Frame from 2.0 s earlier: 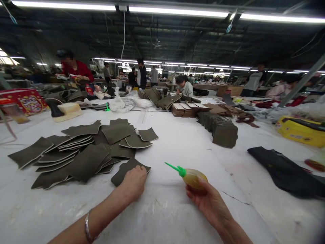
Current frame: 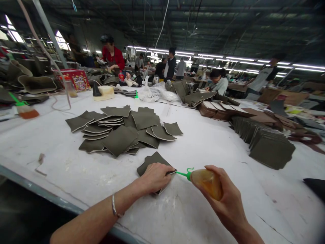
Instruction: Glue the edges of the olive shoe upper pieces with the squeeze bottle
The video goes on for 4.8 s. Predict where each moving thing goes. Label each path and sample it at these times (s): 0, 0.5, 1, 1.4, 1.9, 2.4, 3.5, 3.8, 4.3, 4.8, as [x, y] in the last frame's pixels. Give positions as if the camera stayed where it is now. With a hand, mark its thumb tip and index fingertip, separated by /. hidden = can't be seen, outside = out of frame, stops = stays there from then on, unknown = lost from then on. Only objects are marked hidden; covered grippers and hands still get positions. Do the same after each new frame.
glue squeeze bottle with green nozzle: [205, 182] [208, 182] [219, 182] [221, 179] [217, 181] [207, 179] [208, 180] [208, 182] [202, 192] [200, 197]
right hand: [199, 183]/[205, 169] [201, 185]/[208, 169] [221, 173]/[216, 171] [224, 173]/[218, 174] [214, 182]/[218, 169] [202, 183]/[209, 167] [202, 183]/[209, 169] [204, 186]/[210, 172] [202, 191]/[206, 178] [198, 196]/[203, 181]

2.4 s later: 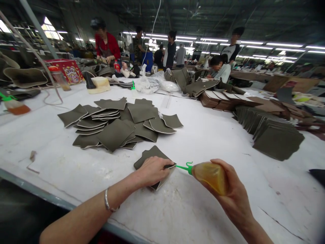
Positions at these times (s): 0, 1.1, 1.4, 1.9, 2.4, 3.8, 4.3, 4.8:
glue squeeze bottle with green nozzle: [209, 176] [210, 177] [209, 178] [203, 190] [200, 195] [206, 187] [208, 182] [210, 182]
right hand: [203, 180]/[211, 163] [203, 181]/[211, 165] [205, 183]/[212, 167] [203, 190]/[207, 174] [199, 195]/[204, 178] [201, 193]/[208, 174] [203, 187]/[212, 170] [202, 188]/[213, 171]

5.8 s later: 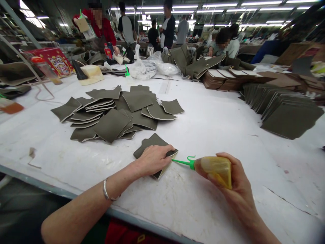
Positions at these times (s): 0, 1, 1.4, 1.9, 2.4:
glue squeeze bottle with green nozzle: [213, 169] [215, 163] [215, 162] [206, 176] [207, 179]
right hand: [209, 171]/[218, 154] [212, 165]/[220, 153] [212, 164]/[220, 152] [205, 177]/[209, 161] [204, 181]/[209, 165]

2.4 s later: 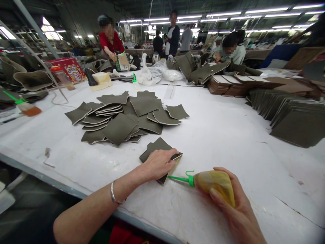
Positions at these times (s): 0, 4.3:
olive shoe upper piece: [160, 157] [234, 108]

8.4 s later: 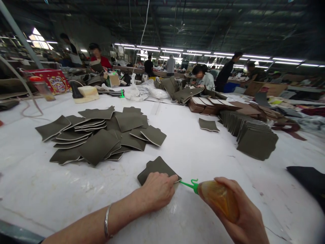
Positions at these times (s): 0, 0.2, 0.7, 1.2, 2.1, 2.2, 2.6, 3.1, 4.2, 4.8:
glue squeeze bottle with green nozzle: [218, 197] [221, 194] [223, 200] [223, 200] [214, 214] [217, 209] [212, 218] [215, 217] [214, 214] [220, 198]
left hand: [171, 184]/[176, 185] [172, 184]/[177, 183] [172, 187]/[180, 181] [172, 188]/[180, 180] [170, 190]/[177, 182] [170, 190]/[176, 182] [170, 190]/[176, 182] [170, 190]/[177, 182] [170, 189]/[177, 182] [170, 187]/[180, 179]
right hand: [213, 198]/[216, 182] [214, 195]/[219, 181] [216, 198]/[222, 184] [219, 199]/[223, 186] [211, 210]/[214, 194] [210, 211]/[215, 195] [209, 214]/[212, 197] [210, 217]/[214, 200] [211, 212]/[215, 195] [214, 200]/[223, 187]

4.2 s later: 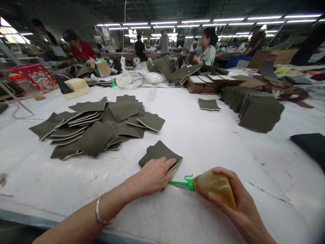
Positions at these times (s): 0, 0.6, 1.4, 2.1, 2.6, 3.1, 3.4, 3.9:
glue squeeze bottle with green nozzle: [214, 188] [220, 173] [219, 179] [218, 180] [214, 184] [214, 187] [210, 192] [217, 183]
right hand: [211, 186]/[214, 171] [214, 175]/[223, 162] [214, 178]/[220, 165] [214, 180]/[220, 166] [211, 180]/[215, 169] [210, 183]/[214, 172] [207, 186]/[211, 174] [212, 179]/[216, 167]

